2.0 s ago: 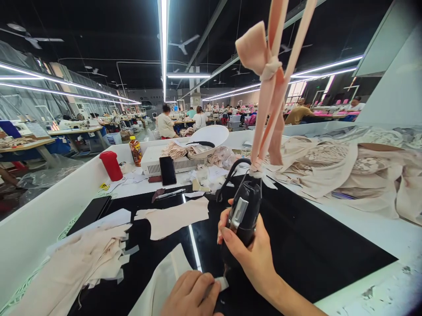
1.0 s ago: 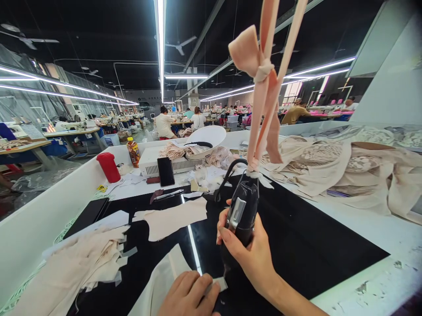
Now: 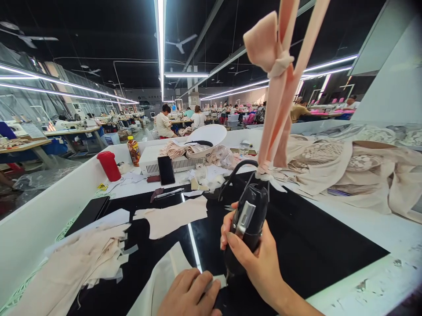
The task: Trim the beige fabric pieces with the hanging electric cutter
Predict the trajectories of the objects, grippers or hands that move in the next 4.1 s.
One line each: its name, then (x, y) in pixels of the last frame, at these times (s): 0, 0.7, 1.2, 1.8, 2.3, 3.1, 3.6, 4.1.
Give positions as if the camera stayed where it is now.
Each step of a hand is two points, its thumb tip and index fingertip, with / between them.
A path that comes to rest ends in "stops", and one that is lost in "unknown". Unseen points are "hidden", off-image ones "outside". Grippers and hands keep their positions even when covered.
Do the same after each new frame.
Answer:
black hanging electric cutter: (249, 219) (257, 221) (257, 219) (243, 216) (236, 216) (250, 223) (256, 221) (245, 226)
beige fabric piece: (168, 284) (167, 286) (166, 289) stops
left hand: (221, 306)/(217, 281) (213, 303)/(212, 283) (215, 304)/(213, 287) stops
right hand: (225, 226)/(233, 218) (233, 226)/(240, 211) (234, 225)/(241, 211) (222, 221)/(231, 206) (217, 221)/(225, 208) (226, 227)/(234, 212) (231, 227)/(238, 213) (223, 232)/(230, 216)

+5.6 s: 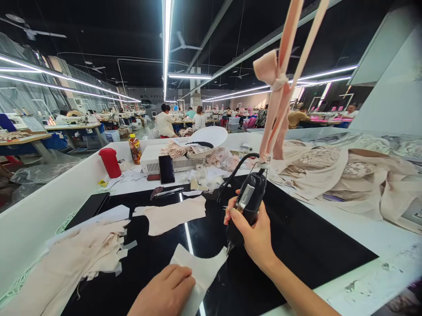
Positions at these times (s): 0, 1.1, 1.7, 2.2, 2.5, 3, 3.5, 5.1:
black hanging electric cutter: (247, 202) (234, 207) (235, 211) (233, 221) (235, 222) (238, 223) (239, 222) hidden
beige fabric piece: (191, 279) (192, 288) (190, 296) (187, 302) (185, 305) (192, 297) (195, 295) (190, 283)
left hand: (185, 279)/(196, 281) (211, 304)/(213, 268) (214, 300)/(217, 268) (209, 301)/(221, 251) (210, 306)/(222, 247) (193, 274)/(195, 265) (191, 315)/(195, 309) (184, 271)/(187, 264)
right hand: (228, 206)/(236, 200) (214, 213)/(223, 206) (214, 218)/(222, 208) (212, 230)/(218, 216) (211, 231)/(217, 217) (217, 230)/(223, 215) (218, 229)/(223, 213) unknown

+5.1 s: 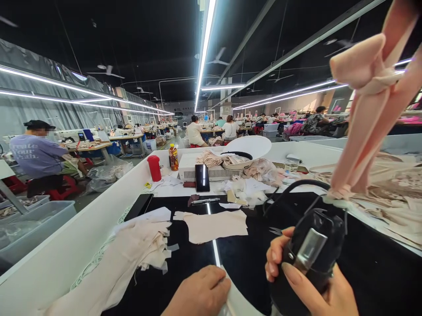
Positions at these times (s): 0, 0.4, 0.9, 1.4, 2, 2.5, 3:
black hanging electric cutter: hidden (260, 216) (251, 215) (258, 221) (260, 223) (263, 230) (285, 233)
beige fabric piece: (234, 306) (241, 310) (239, 313) (241, 315) stops
left hand: (227, 290)/(229, 283) (223, 290)/(229, 282) (218, 290)/(229, 285) (218, 297)/(229, 287) (217, 300)/(229, 289) (220, 301)/(230, 291) (231, 300)/(231, 291)

